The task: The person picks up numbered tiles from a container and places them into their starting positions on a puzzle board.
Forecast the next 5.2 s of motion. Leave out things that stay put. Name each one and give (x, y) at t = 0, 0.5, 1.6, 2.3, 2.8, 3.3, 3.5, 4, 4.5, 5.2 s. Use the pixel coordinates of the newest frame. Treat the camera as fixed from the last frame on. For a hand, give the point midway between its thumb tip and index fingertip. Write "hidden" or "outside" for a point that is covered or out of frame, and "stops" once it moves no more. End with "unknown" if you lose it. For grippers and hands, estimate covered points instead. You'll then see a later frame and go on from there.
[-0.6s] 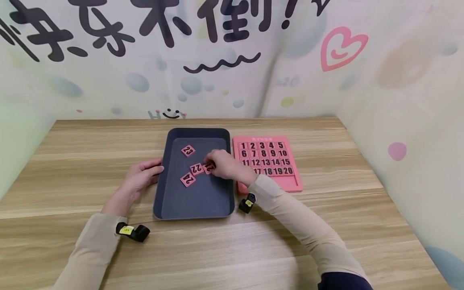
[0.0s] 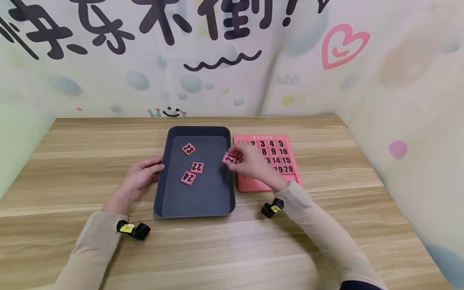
pink number 21 tile: (230, 159) (252, 173) (250, 181) stops
pink number 22 tile: (197, 168) (197, 168) (197, 168) (197, 168) (197, 168) (197, 168) (197, 168) (197, 168) (212, 160) (252, 168)
right hand: (227, 160) (246, 174) (249, 183) (252, 184) (232, 163) (203, 163) (198, 166) (196, 168) (210, 162) (248, 169)

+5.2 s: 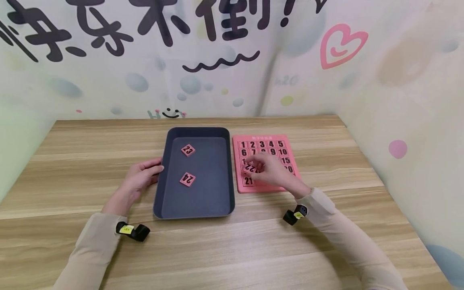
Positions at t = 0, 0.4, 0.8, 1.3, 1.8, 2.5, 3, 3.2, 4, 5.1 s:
pink number 22 tile: (250, 168) (251, 170) (251, 171) (250, 171) (251, 172) (263, 177) (261, 179) stops
right hand: (247, 169) (248, 172) (248, 173) (250, 170) (250, 172) (264, 180) (262, 181) (261, 181) (257, 173) (188, 146)

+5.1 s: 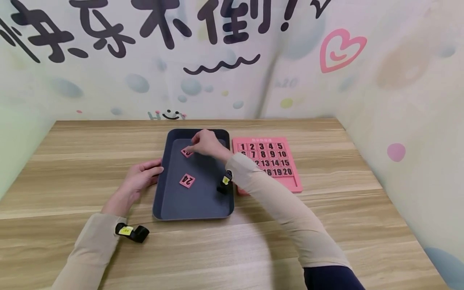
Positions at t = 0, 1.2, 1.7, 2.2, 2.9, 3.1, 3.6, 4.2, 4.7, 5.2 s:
pink number 23 tile: (187, 151) (189, 145) (216, 146) (256, 168) (272, 181) stops
right hand: (188, 148) (189, 146) (215, 148) (255, 170) (272, 184) (270, 183) (267, 180) (219, 169) (194, 176) (186, 178)

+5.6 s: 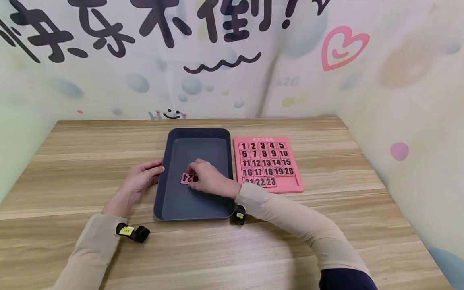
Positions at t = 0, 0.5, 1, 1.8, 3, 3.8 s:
pink number 24 tile: (187, 179) (196, 175) (231, 165) (267, 175) (270, 177) (280, 178)
right hand: (187, 179) (196, 175) (231, 167) (266, 176) (270, 174) (280, 181)

